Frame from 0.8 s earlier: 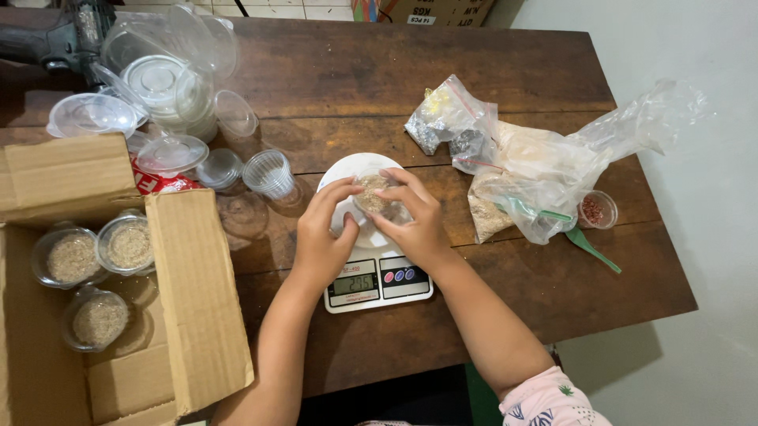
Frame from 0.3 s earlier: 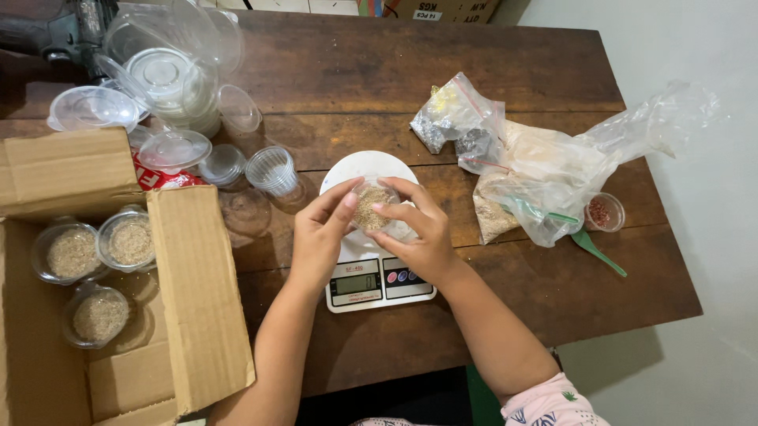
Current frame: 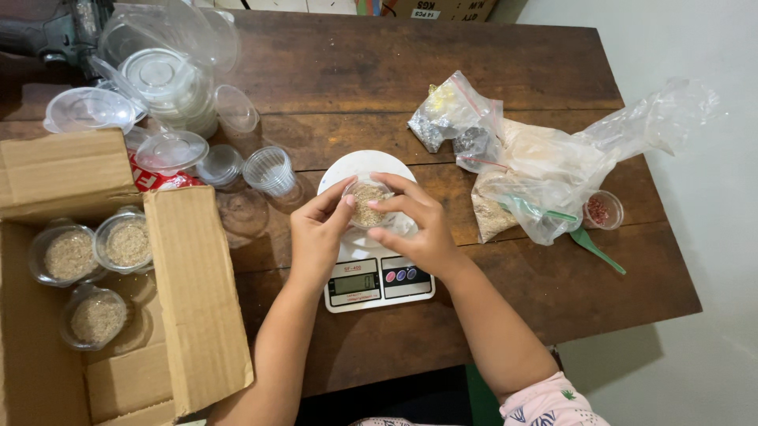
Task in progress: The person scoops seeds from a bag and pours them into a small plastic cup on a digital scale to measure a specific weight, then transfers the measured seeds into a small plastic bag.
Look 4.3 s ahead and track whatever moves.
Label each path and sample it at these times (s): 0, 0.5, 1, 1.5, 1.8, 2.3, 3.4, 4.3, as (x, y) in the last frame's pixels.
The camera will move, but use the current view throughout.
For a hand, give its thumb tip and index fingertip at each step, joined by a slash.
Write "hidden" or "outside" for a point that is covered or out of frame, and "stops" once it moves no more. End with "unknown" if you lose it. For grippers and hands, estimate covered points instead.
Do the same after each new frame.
small clear lidded cup of seeds: (370, 201) (387, 215) (387, 217) (396, 224) (395, 218) (385, 214) (382, 205) (379, 202)
left hand: (353, 198)/(351, 176) (372, 208)/(373, 184) (374, 209)/(377, 186) (383, 213)/(385, 191) (389, 213)/(385, 191) (376, 210)/(373, 191) (371, 204)/(362, 185) (366, 204)/(361, 182)
right hand: (369, 230)/(370, 207) (396, 188)/(383, 190) (390, 195)/(383, 191) (383, 193)/(384, 197) (390, 185)/(391, 190) (384, 194)/(378, 181) (381, 200)/(375, 174) (379, 208)/(380, 169)

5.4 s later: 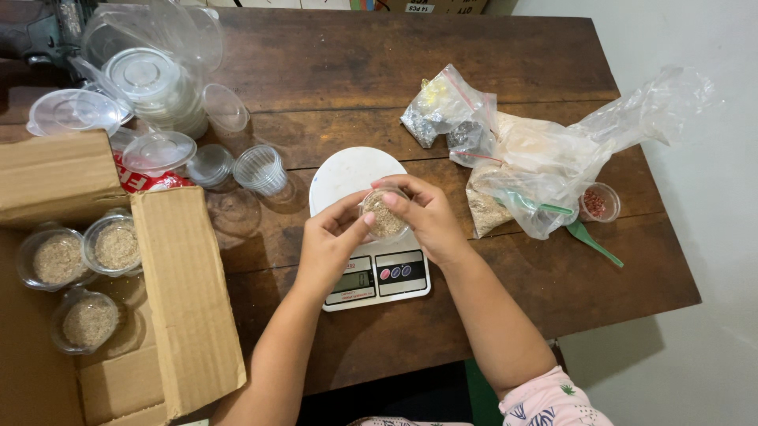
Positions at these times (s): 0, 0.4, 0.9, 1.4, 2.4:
small clear lidded cup of seeds: (384, 213) (381, 215) (389, 224) (391, 222) (382, 191)
left hand: (373, 214)/(369, 190) (374, 214)/(369, 191) (382, 220)/(381, 200) (386, 222)/(382, 200) (350, 199)/(354, 181)
right hand: (383, 193)/(375, 177) (375, 195)/(371, 182) (388, 191)/(379, 190) (390, 188)/(386, 196) (385, 212)/(385, 164)

